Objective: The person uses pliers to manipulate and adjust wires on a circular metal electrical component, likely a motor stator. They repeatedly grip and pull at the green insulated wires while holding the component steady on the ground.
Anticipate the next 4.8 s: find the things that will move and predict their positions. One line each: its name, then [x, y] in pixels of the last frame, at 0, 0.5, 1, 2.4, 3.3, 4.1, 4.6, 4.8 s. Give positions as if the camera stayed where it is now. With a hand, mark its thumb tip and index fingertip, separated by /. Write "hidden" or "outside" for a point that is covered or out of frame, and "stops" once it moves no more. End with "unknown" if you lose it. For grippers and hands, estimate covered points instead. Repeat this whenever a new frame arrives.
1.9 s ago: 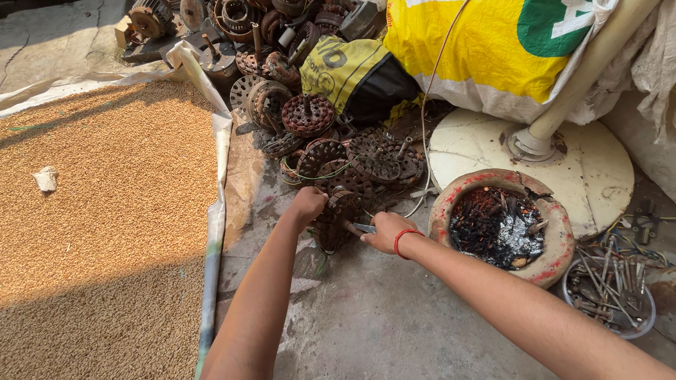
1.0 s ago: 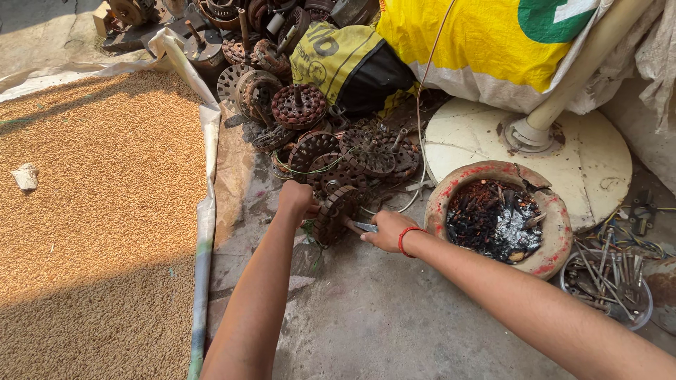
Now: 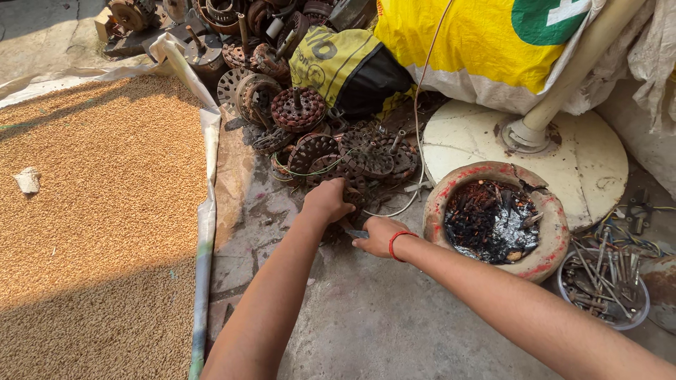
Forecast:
small metal pliers: [357, 233] [356, 233] [352, 237] [355, 228] [357, 182] [354, 200] stops
left hand: [353, 210]/[343, 190] [351, 200]/[351, 191] [340, 211]/[328, 191] [347, 204]/[341, 185] [349, 212]/[340, 189] [342, 206]/[335, 188] stops
right hand: [355, 244]/[368, 234] [354, 245]/[371, 247] [354, 248]/[364, 236] [355, 245]/[370, 236] [355, 187]/[358, 188] [350, 204]/[350, 197] [353, 200]/[356, 194] [354, 202]/[357, 197]

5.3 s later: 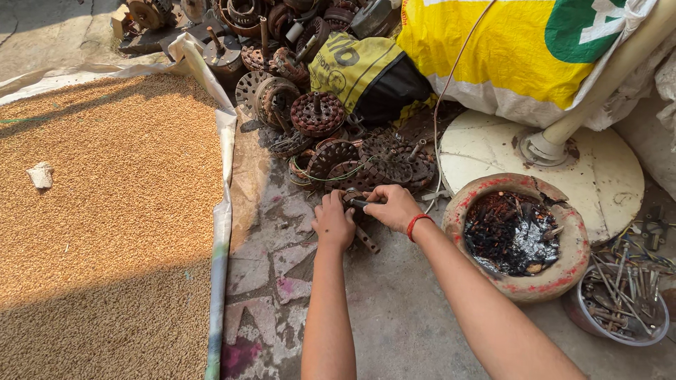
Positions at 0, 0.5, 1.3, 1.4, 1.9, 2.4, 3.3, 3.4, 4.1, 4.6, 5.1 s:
rusty motor stator with shaft and green wires: [351, 215] [350, 215] [351, 216] [351, 216] [347, 214] [348, 214] [348, 210] [348, 211] [346, 212] [333, 216] [331, 218]
small metal pliers: [362, 204] [361, 204] [365, 202] [364, 200] [360, 198] [358, 196] [358, 194] [358, 194] [357, 195] [335, 200] [333, 203]
left hand: [352, 213]/[343, 194] [353, 212]/[343, 194] [352, 209]/[342, 197] [352, 207]/[342, 196] [350, 203]/[339, 194] [353, 201]/[341, 192] [352, 196]/[340, 189] [352, 196]/[340, 189] [352, 198]/[338, 192] [328, 203]/[320, 197] [328, 205]/[318, 199]
right hand: [367, 209]/[369, 203] [366, 209]/[368, 207] [367, 204]/[370, 206] [366, 204]/[368, 205] [364, 202]/[367, 203] [365, 200]/[368, 201] [364, 198]/[367, 199] [364, 198]/[367, 199] [363, 200]/[366, 201] [343, 203]/[346, 203] [341, 207]/[344, 206]

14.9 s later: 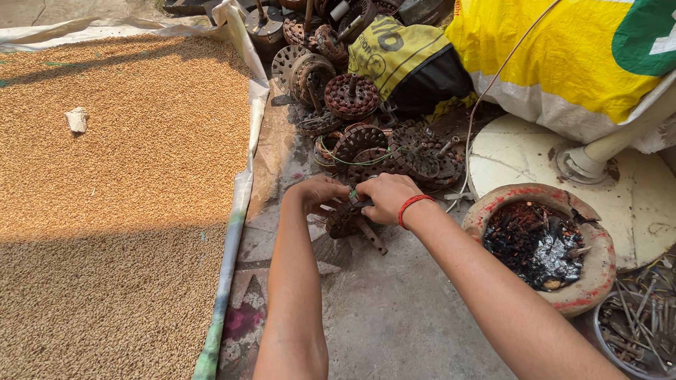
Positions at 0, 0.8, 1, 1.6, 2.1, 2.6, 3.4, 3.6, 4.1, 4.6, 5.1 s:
rusty motor stator with shaft and green wires: [350, 216] [352, 214] [354, 213] [360, 210] [362, 207] [362, 205] [368, 211] [369, 210] [373, 210] [362, 205] [357, 204]
small metal pliers: [361, 201] [371, 199] [374, 198] [376, 195] [392, 169] [406, 169] [388, 185] [389, 185] [388, 187] [430, 174] [399, 194]
left hand: [349, 193]/[346, 198] [357, 181]/[346, 193] [339, 177]/[342, 182] [363, 216]/[377, 193] [364, 210]/[369, 186] [365, 201]/[354, 186] [375, 206]/[372, 195] [376, 208]/[371, 197] [385, 213]/[380, 191] [367, 196]/[357, 190] [360, 208]/[347, 183]
right hand: [366, 212]/[362, 199] [378, 211]/[377, 199] [377, 211]/[378, 199] [380, 206]/[381, 192] [393, 171]/[396, 171] [403, 176]/[405, 174] [387, 203]/[378, 190] [388, 203]/[380, 190] [387, 205]/[380, 190] [424, 189]/[419, 177] [394, 208]/[389, 197]

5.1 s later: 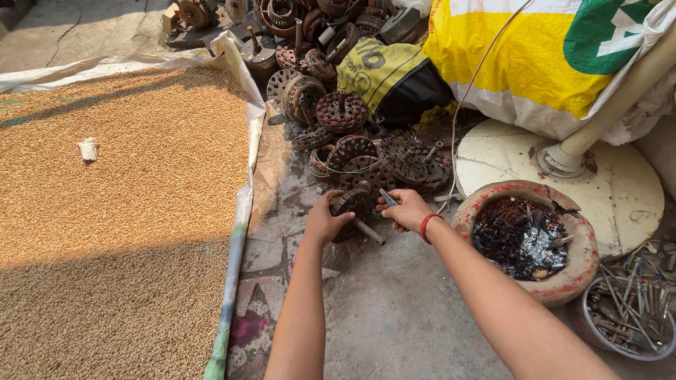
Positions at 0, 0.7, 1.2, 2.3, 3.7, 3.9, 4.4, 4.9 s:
rusty motor stator with shaft and green wires: [350, 211] [341, 219] [325, 229] [356, 219] stops
small metal pliers: [389, 199] [364, 230] [348, 234] [371, 204] stops
left hand: [352, 215]/[340, 192] [340, 219]/[332, 199] [330, 221]/[320, 199] [362, 212]/[352, 193] stops
right hand: [384, 213]/[380, 202] [360, 245]/[363, 239] [339, 250]/[345, 243] [366, 207]/[366, 197] stops

